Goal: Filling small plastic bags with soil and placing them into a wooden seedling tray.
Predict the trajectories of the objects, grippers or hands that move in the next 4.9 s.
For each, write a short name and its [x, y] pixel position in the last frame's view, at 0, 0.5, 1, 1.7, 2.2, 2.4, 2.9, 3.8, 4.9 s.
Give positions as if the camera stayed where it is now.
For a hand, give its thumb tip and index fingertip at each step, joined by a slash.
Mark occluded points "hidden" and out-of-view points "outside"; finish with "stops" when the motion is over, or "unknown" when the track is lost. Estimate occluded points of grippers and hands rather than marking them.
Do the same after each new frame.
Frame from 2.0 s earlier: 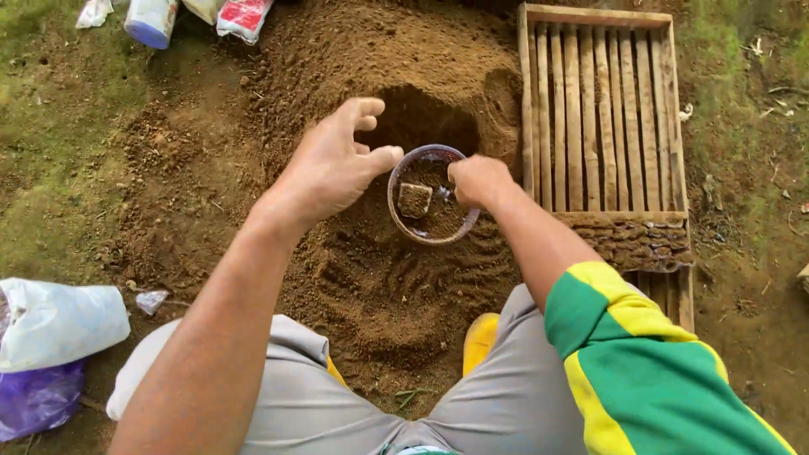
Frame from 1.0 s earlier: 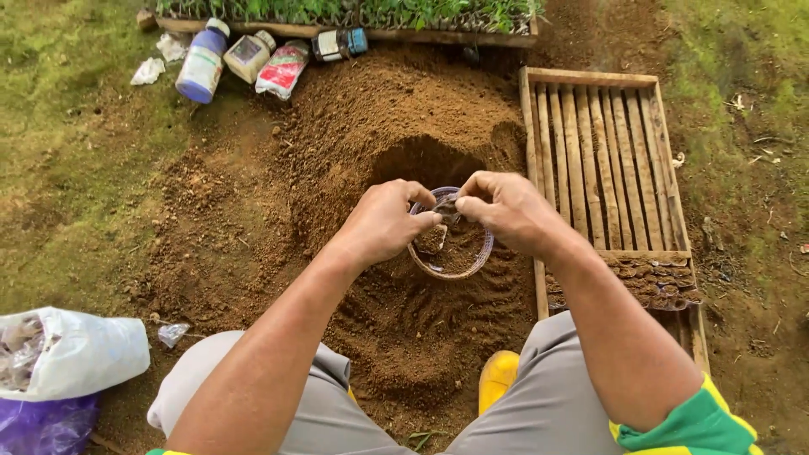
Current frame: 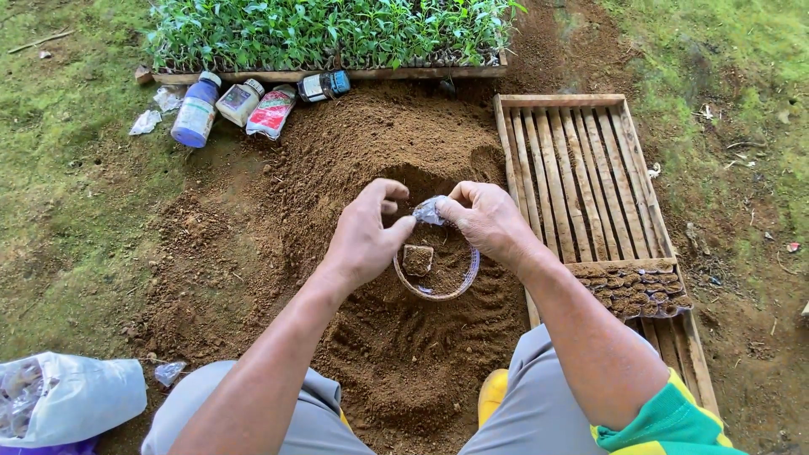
small clear plastic bag: [430, 211] [429, 213] [423, 190] [424, 197] [414, 221] [409, 220] [416, 207] [414, 208] [347, 189]
left hand: [408, 224]/[406, 198] [417, 216]/[416, 216] [422, 204]/[417, 204] [407, 206]/[400, 190] [422, 205]/[415, 213] [406, 198]/[404, 211] [408, 217]/[404, 216] [403, 184]/[410, 199] [383, 217]/[377, 193]
right hand: [434, 206]/[442, 219] [428, 210]/[434, 222] [431, 197]/[429, 191] [438, 201]/[435, 204] [423, 213]/[423, 219] [424, 216]/[426, 221] [434, 211]/[431, 213] [430, 211]/[426, 215] [357, 333]/[340, 318]

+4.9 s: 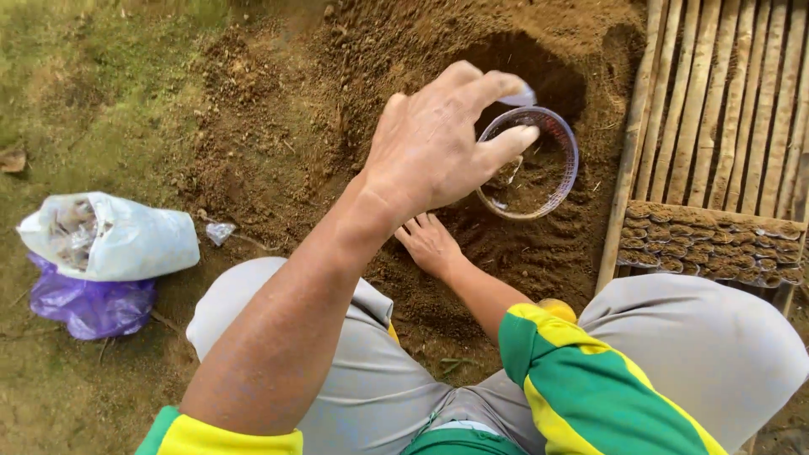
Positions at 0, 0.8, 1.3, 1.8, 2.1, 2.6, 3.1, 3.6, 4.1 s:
small clear plastic bag: [517, 95] [514, 110] [543, 143] [555, 134] [567, 168] [573, 189] [565, 201] [565, 207] [553, 223]
left hand: [525, 136]/[517, 97] [513, 166]/[515, 129] [523, 191]/[533, 162] [527, 182]/[542, 148] [538, 216]/[561, 176] [540, 236]/[559, 201] [535, 237]/[552, 204] [533, 245]/[559, 210] [532, 267]/[551, 228]
right hand: [412, 239]/[397, 220] [596, 83]/[584, 121] [678, 16]/[643, 59] [729, 35]/[694, 78] [696, 73]/[664, 112] [690, 83]/[656, 135] [683, 100]/[658, 168] [693, 110]/[662, 179] [658, 121]/[631, 191]

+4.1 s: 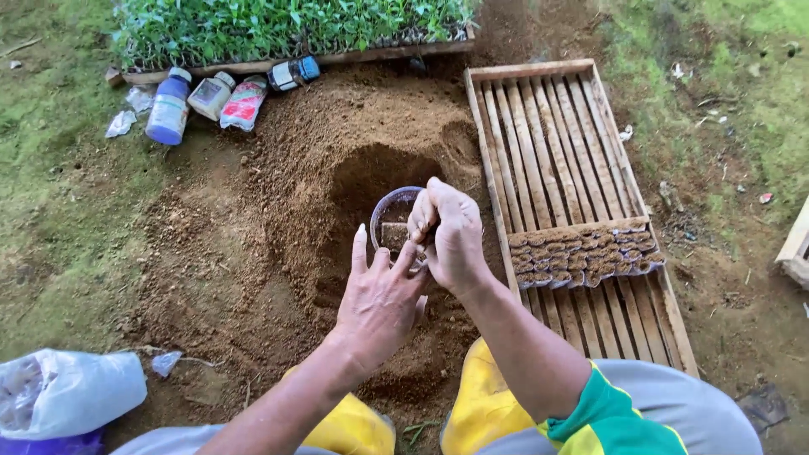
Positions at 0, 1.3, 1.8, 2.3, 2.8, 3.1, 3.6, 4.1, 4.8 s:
small clear plastic bag: [418, 262] [411, 263] [404, 246] [398, 237] [408, 246] [412, 259] [417, 249] [413, 247] [407, 247]
left hand: [413, 300]/[419, 267] [405, 296]/[415, 269] [401, 280]/[406, 255] [398, 273]/[401, 245] [399, 279]/[407, 253] [402, 283]/[413, 257] [404, 279]/[411, 253] [405, 273]/[413, 249] [413, 272]/[409, 229]
right hand: [433, 178]/[434, 223] [423, 218]/[393, 237] [388, 312]/[394, 310] [422, 379]/[413, 375] [467, 191]/[462, 224] [432, 177]/[429, 219] [442, 179]/[418, 199] [412, 258]/[399, 237] [408, 251]/[394, 245]

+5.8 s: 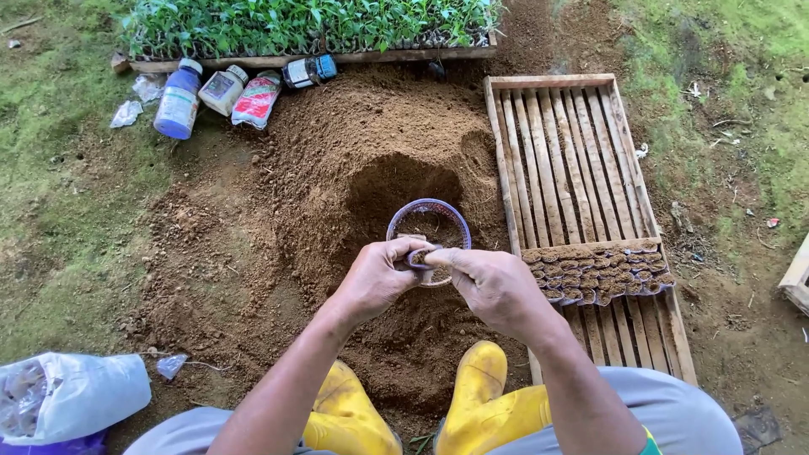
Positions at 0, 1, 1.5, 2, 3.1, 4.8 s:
small clear plastic bag: [421, 259] [439, 272] [440, 269] [429, 262] [424, 275] [598, 294]
left hand: [437, 273]/[438, 252] [443, 294]/[447, 271] [446, 291]/[450, 263] [439, 283]/[439, 250] [420, 301]/[439, 240] unknown
right hand: [452, 262]/[429, 254] [458, 204]/[440, 194] [453, 208]/[431, 200] [459, 259]/[430, 251] [438, 294]/[436, 264] [604, 305]/[601, 290]

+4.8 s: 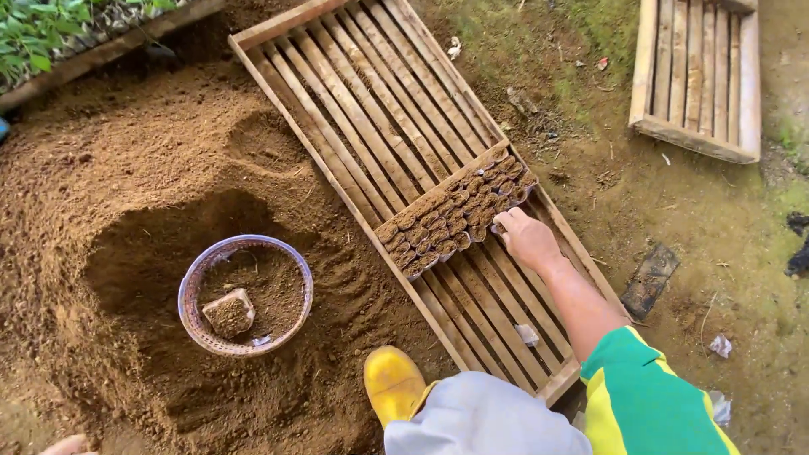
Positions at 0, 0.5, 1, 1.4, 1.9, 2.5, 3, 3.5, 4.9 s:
small clear plastic bag: [259, 341] [259, 341] [259, 341] [259, 341] [259, 341] [259, 341] [259, 341] [271, 350] [165, 349]
small soil-covered square block: [229, 313] [229, 313] [229, 313] [229, 313] [229, 313] [229, 313] [235, 332] [244, 339] [244, 339]
right hand: [509, 238]/[500, 224] [509, 230]/[502, 218] [463, 176]/[447, 151] [264, 172]/[250, 156] [273, 278]/[271, 268] [277, 316]/[274, 298] [275, 289]/[274, 283] [288, 331]/[292, 326] [199, 309]/[203, 308]

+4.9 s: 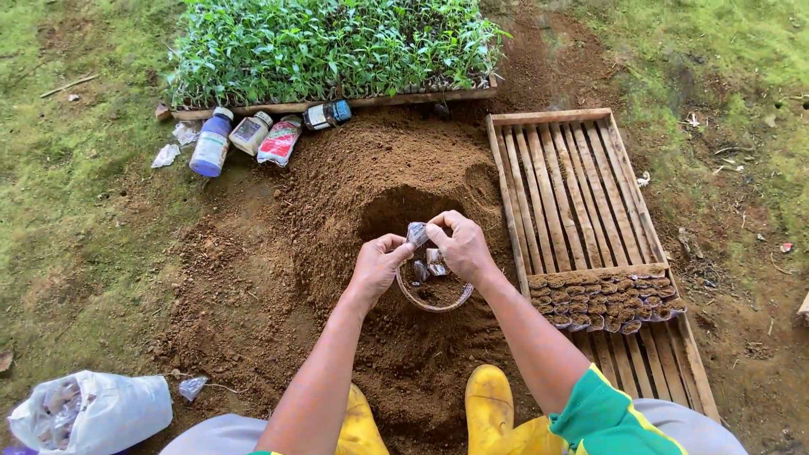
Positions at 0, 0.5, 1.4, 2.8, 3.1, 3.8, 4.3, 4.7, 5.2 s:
small clear plastic bag: [417, 234] [420, 229] [403, 221] [409, 225] [404, 226] [410, 221] stops
left hand: [413, 249]/[413, 248] [405, 238]/[402, 231] [394, 226]/[395, 226] [402, 222]/[405, 226] [402, 222]/[403, 226] [406, 233]/[399, 232] [408, 241]/[408, 226] [406, 238]/[405, 236] [410, 244]/[403, 236]

